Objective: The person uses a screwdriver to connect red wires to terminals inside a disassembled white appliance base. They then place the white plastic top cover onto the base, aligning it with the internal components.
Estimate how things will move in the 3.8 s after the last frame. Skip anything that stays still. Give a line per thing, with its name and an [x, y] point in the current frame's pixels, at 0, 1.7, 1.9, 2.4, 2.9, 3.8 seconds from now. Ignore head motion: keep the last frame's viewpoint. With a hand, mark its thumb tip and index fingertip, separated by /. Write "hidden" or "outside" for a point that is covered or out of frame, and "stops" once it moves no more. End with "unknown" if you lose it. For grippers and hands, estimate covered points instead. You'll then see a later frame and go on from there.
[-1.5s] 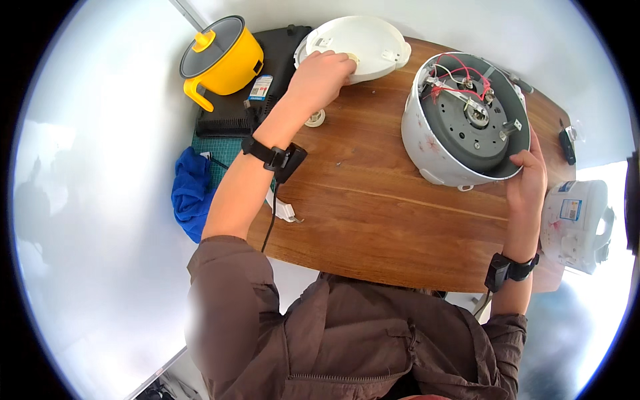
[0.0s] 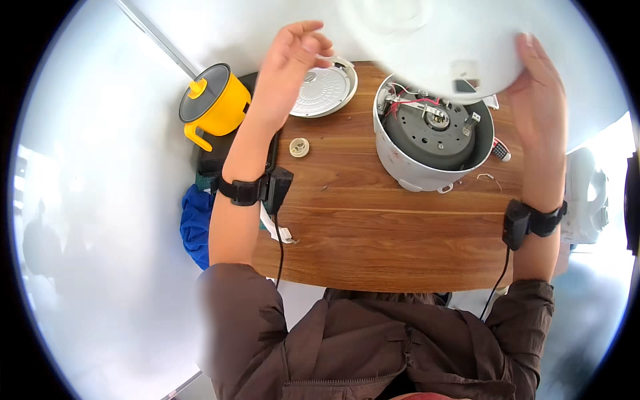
white plastic cooker lid: [440, 38] [516, 123] [517, 123] [506, 136] [503, 144] [507, 152]
silver embossed inner lid plate: [321, 90] [325, 175] [328, 177] stops
white vented base cover: [347, 78] [347, 78] [347, 78] [321, 86] [323, 81] [322, 32]
left hand: [317, 51]/[325, 36] [317, 139]/[321, 134] [322, 140]/[325, 134] [325, 117]/[323, 104] [319, 109]/[318, 104] [221, 70]/[236, 52]
right hand: [526, 41]/[508, 27] [547, 153]/[545, 146] [548, 155]/[546, 148] [533, 164]/[530, 158] [526, 170]/[522, 163] [519, 183]/[530, 167]

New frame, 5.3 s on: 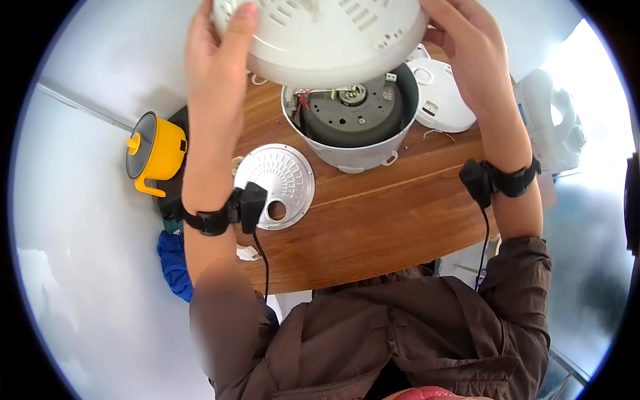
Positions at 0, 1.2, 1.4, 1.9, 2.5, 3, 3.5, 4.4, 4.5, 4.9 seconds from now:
white vented base cover: [320, 22] [383, 31] [374, 48] [364, 76] [433, 27] [361, 20] [352, 25] [340, 24] [333, 24] [333, 28]
left hand: [238, 6]/outside [280, 67]/[290, 59] [293, 77]/[299, 68] [286, 77]/[297, 66] outside outside [222, 5]/outside [319, 86]/[290, 46] [318, 86]/[286, 48] [314, 85]/[280, 53]
right hand: outside [445, 5]/[433, 2] [440, 24]/[425, 22] [434, 45]/[418, 40] [421, 27]/[396, 9] outside [456, 8]/[397, 15] [476, 12]/[430, 2] [477, 16]/[427, 4] [498, 66]/[459, 28]

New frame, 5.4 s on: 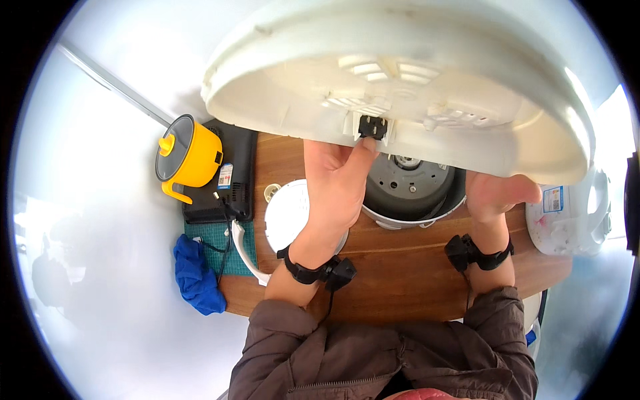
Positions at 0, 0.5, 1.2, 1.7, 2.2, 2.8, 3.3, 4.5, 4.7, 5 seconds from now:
white vented base cover: [398, 90] [431, 59] [436, 65] [445, 58] [442, 69] [430, 81] [429, 74] [417, 63] [415, 66] [412, 69]
left hand: [369, 139]/[339, 97] [383, 139]/[367, 91] [413, 174]/[414, 116] [374, 135]/[376, 108] [361, 129]/[369, 116] [361, 128]/[368, 113] [361, 131]/[365, 113] [360, 121]/[358, 106] [358, 122]/[358, 109] [356, 126]/[359, 109]
right hand: [545, 202]/[520, 114] [541, 107]/[499, 73] [475, 105]/[447, 86] [493, 124]/[507, 90] [484, 132]/[498, 103] [476, 146]/[494, 110] [479, 133]/[492, 106] [469, 120]/[487, 93] [469, 123]/[486, 94] [473, 124]/[489, 94]

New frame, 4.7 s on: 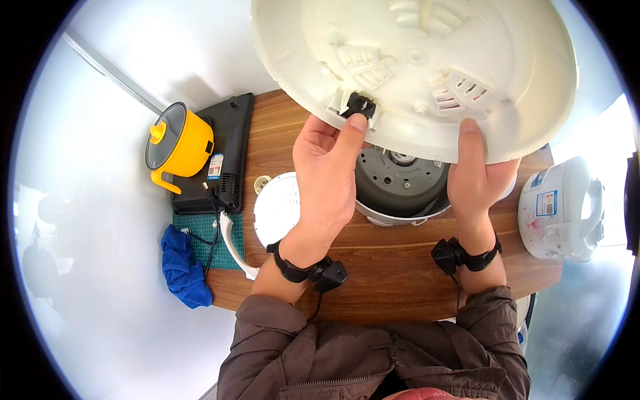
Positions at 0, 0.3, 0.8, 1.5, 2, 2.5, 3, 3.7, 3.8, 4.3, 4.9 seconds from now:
white vented base cover: [417, 60] [414, 63] [414, 72] [405, 61] [415, 53] [411, 46] [414, 46] [402, 69] [400, 67] [382, 60] [380, 89]
left hand: [356, 114]/[355, 100] [353, 117]/[356, 100] [353, 125]/[358, 97] [355, 116]/[355, 96] [355, 111]/[345, 87] [352, 115]/[347, 91] [346, 114]/[347, 95] [247, 117]/[313, 50] [242, 121]/[307, 44] [239, 88]/[296, 43] [266, 78]/[304, 56]
right hand: [468, 121]/[487, 93] [472, 122]/[491, 94] [481, 124]/[486, 103] [467, 124]/[490, 94] [472, 113]/[492, 79] [531, 95]/[505, 56] [522, 87]/[508, 58] [497, 87]/[482, 62] [508, 90]/[482, 61] [501, 85]/[471, 54] [473, 98]/[456, 71]

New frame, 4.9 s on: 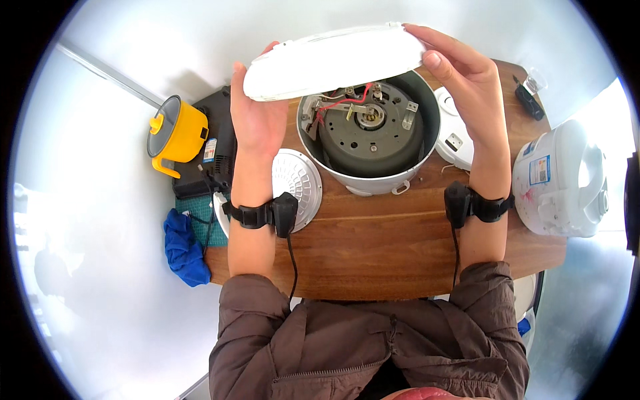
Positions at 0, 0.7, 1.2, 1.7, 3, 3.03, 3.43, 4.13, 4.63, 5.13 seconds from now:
white vented base cover: [335, 60] [342, 51] [342, 57] [362, 104] [368, 113] stops
white rice cooker body with red wires: [368, 128] [368, 128] [368, 128] [368, 128] [368, 128] [368, 128] [368, 128] [368, 128] [366, 166] [354, 158]
left hand: [236, 65]/[272, 42] [247, 63]/[284, 43] [238, 72]/[278, 49] [273, 97]/[295, 68] [298, 94]/[311, 67] [298, 95]/[311, 67] [299, 90]/[310, 64] [305, 89]/[317, 64] [286, 98]/[315, 69] [276, 103]/[321, 70]
right hand: [425, 53]/[409, 32] [432, 42]/[419, 29] [432, 42]/[412, 26] [443, 118]/[422, 48] [438, 135]/[416, 54] [436, 138]/[414, 55] [439, 156]/[412, 62] [432, 157]/[415, 64] [434, 151]/[411, 60] [454, 98]/[420, 64]

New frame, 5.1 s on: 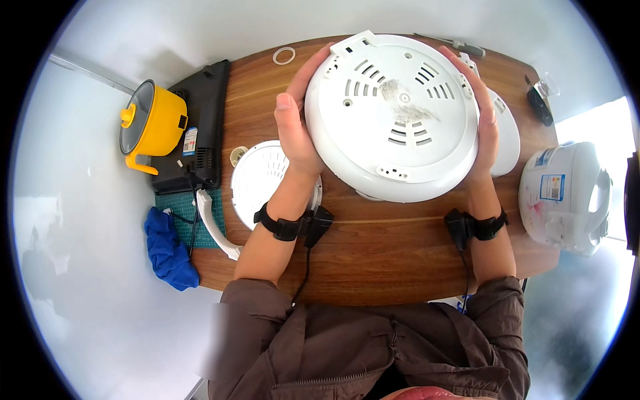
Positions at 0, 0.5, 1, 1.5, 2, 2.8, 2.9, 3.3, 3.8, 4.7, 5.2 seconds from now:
white rice cooker body with red wires: [388, 183] [387, 189] [363, 188] [336, 183] [332, 171] [328, 172] [320, 172] [352, 173] [368, 188] [388, 183] [390, 185]
left hand: [276, 93]/[332, 52] [300, 93]/[325, 50] [298, 88]/[333, 48] [305, 80]/[329, 50] [314, 81]/[344, 62] [314, 83]/[343, 66] [313, 84]/[342, 68] [311, 86]/[339, 68] [309, 122]/[329, 49] [292, 108]/[329, 57] [309, 74]/[327, 52]
right hand: [494, 111]/[452, 59] [489, 108]/[451, 57] outside [340, 77]/[331, 48] [351, 50]/[337, 51] [344, 49]/[340, 42] [344, 50]/[328, 22] [445, 219]/[453, 68] [425, 214]/[462, 82] [490, 152]/[470, 82] [484, 148]/[471, 82]

